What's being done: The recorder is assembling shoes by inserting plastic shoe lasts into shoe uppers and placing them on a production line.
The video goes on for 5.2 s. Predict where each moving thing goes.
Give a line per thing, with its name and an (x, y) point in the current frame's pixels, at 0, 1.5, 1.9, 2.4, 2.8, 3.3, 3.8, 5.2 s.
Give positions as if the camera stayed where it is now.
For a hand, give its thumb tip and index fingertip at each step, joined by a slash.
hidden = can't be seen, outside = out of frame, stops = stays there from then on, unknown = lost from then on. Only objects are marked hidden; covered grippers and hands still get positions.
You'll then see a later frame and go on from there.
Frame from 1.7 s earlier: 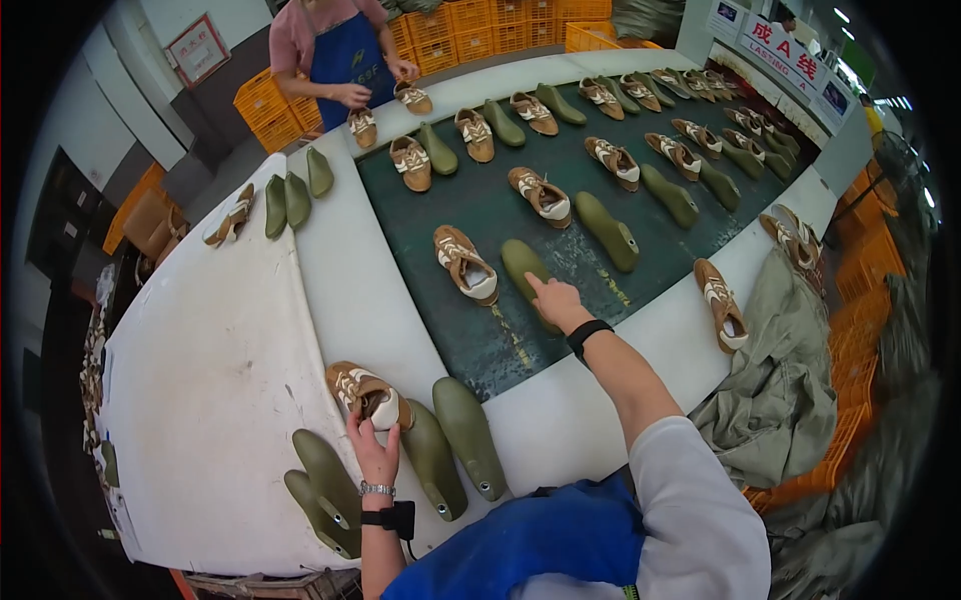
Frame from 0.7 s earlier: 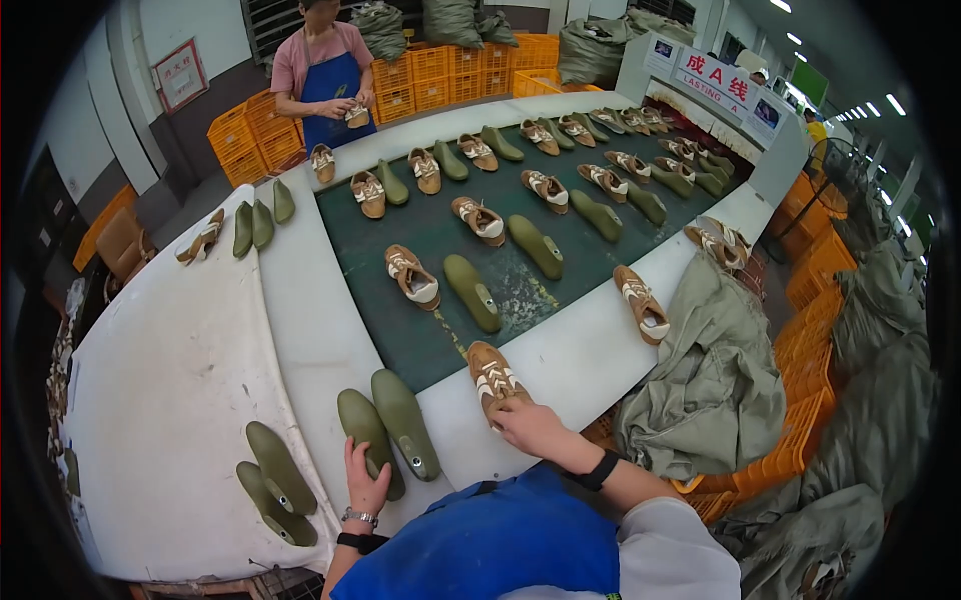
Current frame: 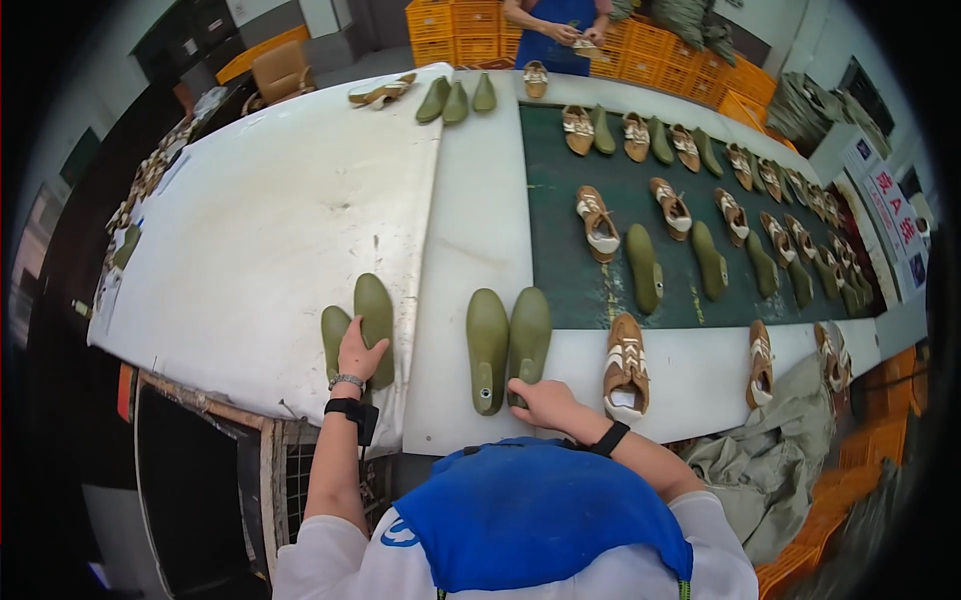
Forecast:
brown and white shoe upper: (626, 367) (626, 367) (619, 368) (615, 361) (609, 358) (609, 358) (603, 364) (537, 204)
brown and white shoe upper: (760, 363) (655, 362) stops
green plastic shoe last: (529, 342) (557, 352) (557, 352) (557, 352) (562, 323) (563, 259) (580, 256) (580, 256)
green plastic shoe last: (374, 322) (464, 337) stops
green plastic shoe last: (335, 339) (430, 341) (434, 328) (431, 329) (429, 327) (430, 324) (423, 323) (418, 332)
left hand: (381, 342)/(361, 318) (446, 356)/(422, 330) (478, 352)/(463, 334) (476, 352)/(460, 337) (471, 350)/(456, 336) (470, 350)/(456, 337) (461, 346)/(449, 333) (453, 370)/(441, 351)
right hand: (516, 410)/(516, 391) (657, 412)/(656, 402) (589, 428)/(588, 415) (588, 410)/(591, 393) (524, 383)/(542, 369) (572, 299)/(565, 292) (593, 432)/(595, 413) (537, 238)/(539, 227)

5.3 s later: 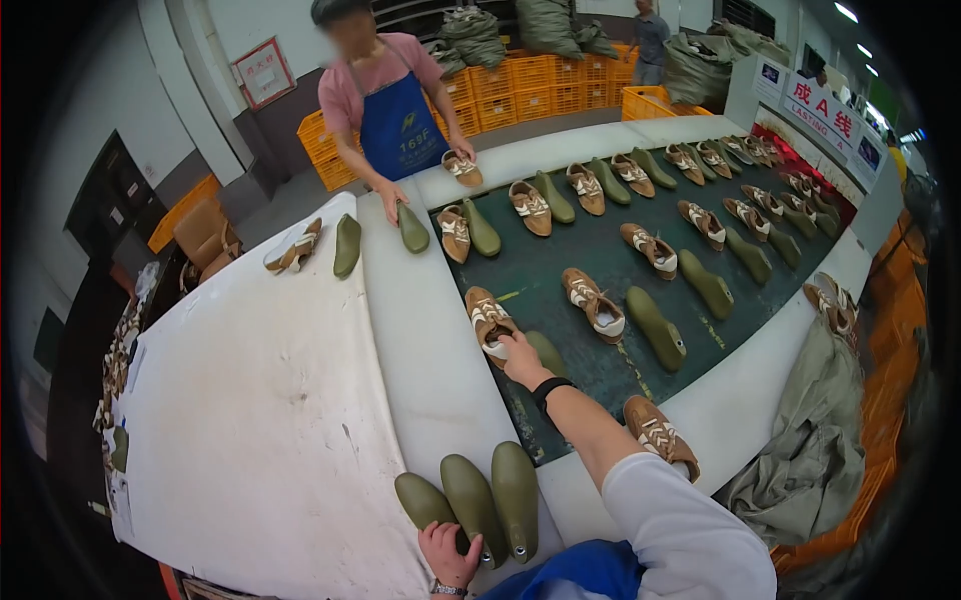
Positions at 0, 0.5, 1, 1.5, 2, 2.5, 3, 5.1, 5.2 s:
brown and white shoe upper: (491, 325) (505, 344) stops
brown and white shoe upper: (661, 436) (657, 440) (637, 457) (606, 493) (598, 500) (569, 523) (557, 534) stops
green plastic shoe last: (428, 510) (414, 500) (405, 497) (423, 495) (425, 495) (430, 492) (434, 501) hidden hidden
left hand: (480, 539)/(461, 529) (463, 531)/(446, 524) (450, 524)/(435, 520) (466, 517)/(452, 516) (467, 518)/(454, 519) (472, 521)/(456, 509) (283, 377)/(258, 365) (375, 375)/(362, 361) (361, 379)/(348, 369)
right hand: (508, 359)/(501, 342) (659, 435)/(655, 406) (657, 461)/(657, 446) (627, 498)/(632, 474) (622, 500)/(627, 477) (602, 510)/(611, 486) (667, 517)/(667, 511) (640, 578)/(639, 581) (639, 576)/(638, 579)

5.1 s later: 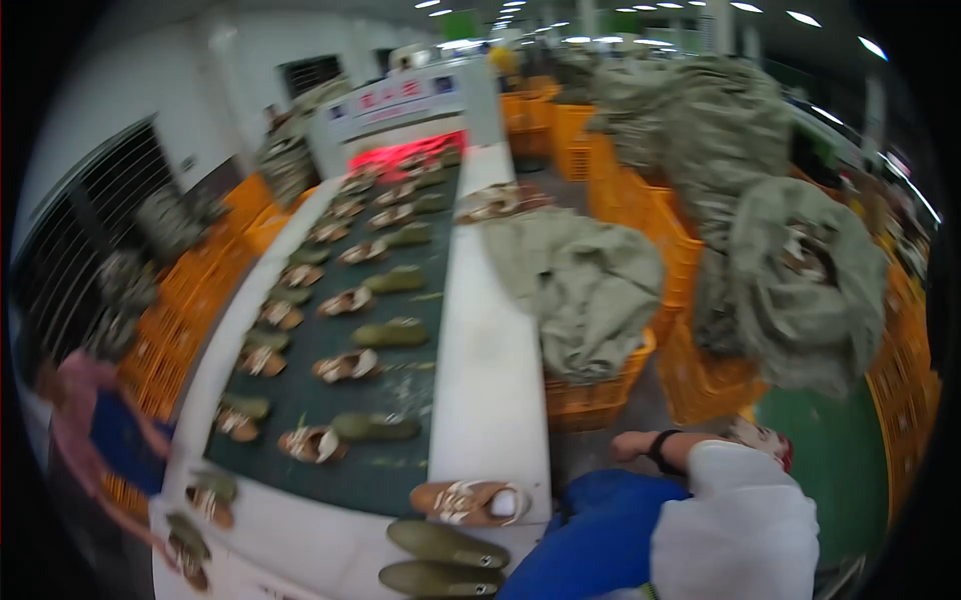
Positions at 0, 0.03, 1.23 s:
left hand: (296, 572)/(280, 574) (294, 585)/(281, 589) (746, 306)/(751, 286)
right hand: (622, 458)/(627, 460) (620, 459)/(624, 460) (800, 311)/(813, 301)

